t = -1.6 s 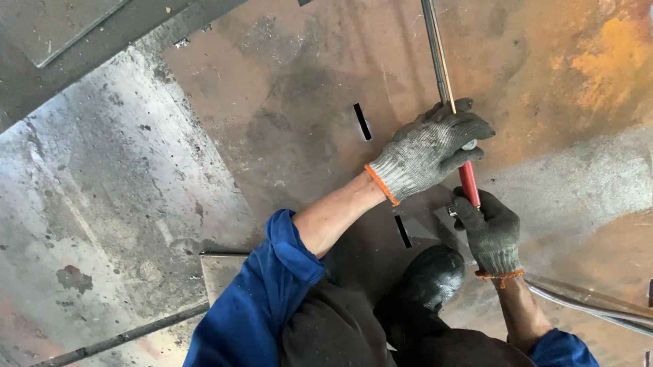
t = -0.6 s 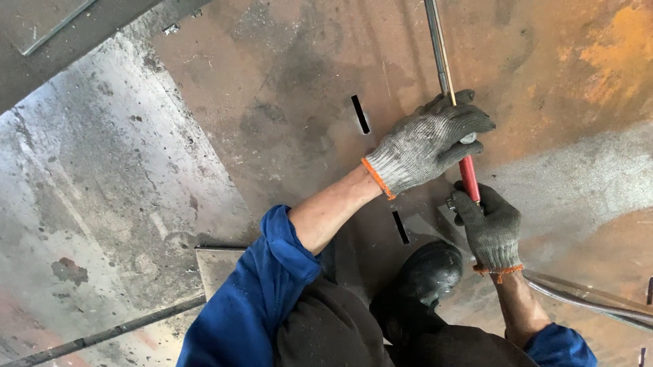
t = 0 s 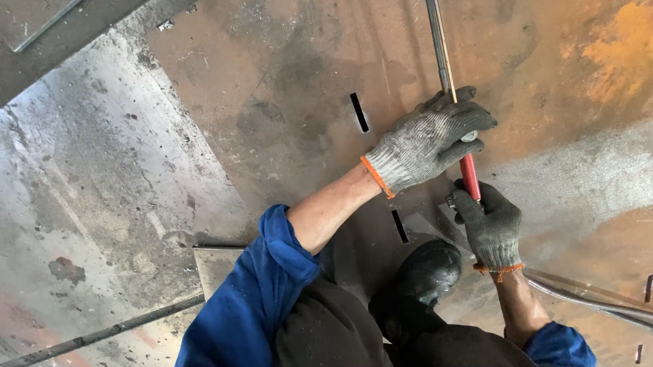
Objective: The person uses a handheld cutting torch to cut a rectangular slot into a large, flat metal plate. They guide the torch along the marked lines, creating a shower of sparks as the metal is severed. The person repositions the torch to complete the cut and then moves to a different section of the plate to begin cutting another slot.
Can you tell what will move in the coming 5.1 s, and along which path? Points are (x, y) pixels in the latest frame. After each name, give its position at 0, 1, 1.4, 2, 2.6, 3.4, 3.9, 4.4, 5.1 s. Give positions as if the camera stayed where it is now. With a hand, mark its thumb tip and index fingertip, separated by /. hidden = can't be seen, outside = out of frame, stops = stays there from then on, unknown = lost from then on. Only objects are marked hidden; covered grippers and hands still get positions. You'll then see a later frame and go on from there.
left hand: (480, 149)/(491, 123) (480, 151)/(490, 124) (480, 150)/(489, 125) (481, 152)/(490, 125) (478, 153)/(488, 126) (474, 155)/(481, 133) stops

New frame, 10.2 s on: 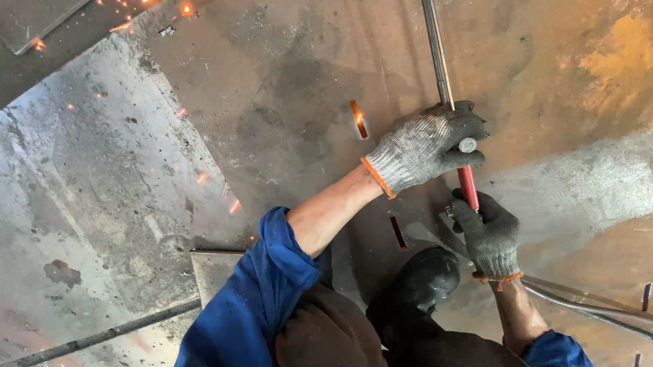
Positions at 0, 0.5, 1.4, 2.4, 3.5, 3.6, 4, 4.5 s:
left hand: (480, 160)/(481, 131) (479, 165)/(479, 134) (473, 163)/(476, 131) (471, 164)/(469, 134) (467, 165)/(465, 139) stops

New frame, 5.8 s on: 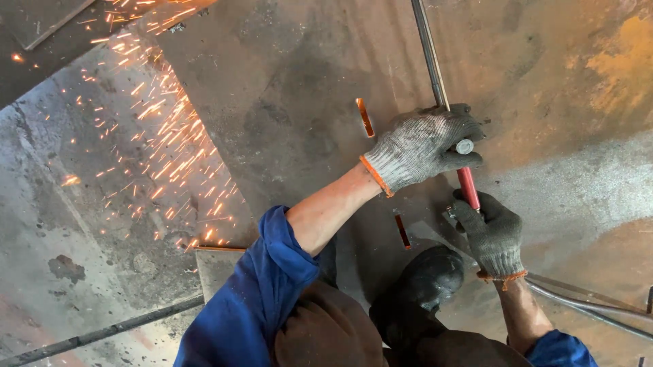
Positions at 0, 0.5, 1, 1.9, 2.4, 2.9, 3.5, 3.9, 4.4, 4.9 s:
right hand: (458, 204)/(461, 192) (458, 206)/(461, 195) (457, 206)/(461, 195) (455, 208)/(460, 196) (455, 207)/(458, 196) (455, 206)/(457, 194) (454, 207)/(459, 194) (453, 207)/(458, 194) (453, 205)/(456, 194) (445, 208)/(453, 193)

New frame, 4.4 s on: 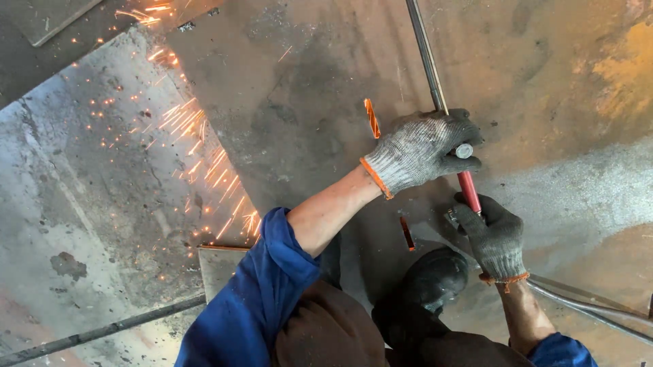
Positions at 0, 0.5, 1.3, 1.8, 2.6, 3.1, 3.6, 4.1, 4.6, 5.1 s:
cutting torch with red handle: (465, 180) (464, 178) (458, 177) (455, 178) (455, 178) (455, 177) (450, 177) (447, 185) (449, 194) (446, 200)
left hand: (475, 164)/(475, 141) (475, 163)/(474, 137) (468, 162)/(466, 137) (463, 162)/(460, 141) (466, 163)/(463, 140) (467, 164)/(464, 139) (460, 161)/(456, 137) (457, 170)/(452, 147) (455, 181)/(451, 158) (452, 188)/(448, 164)
right hand: (460, 208)/(464, 197) (452, 211)/(460, 196) (451, 207)/(458, 194) (451, 206)/(454, 195) (448, 205)/(451, 195) (450, 206)/(454, 195) (444, 205)/(449, 193) (443, 212)/(446, 201) (443, 221)/(447, 210) (442, 227)/(446, 216)

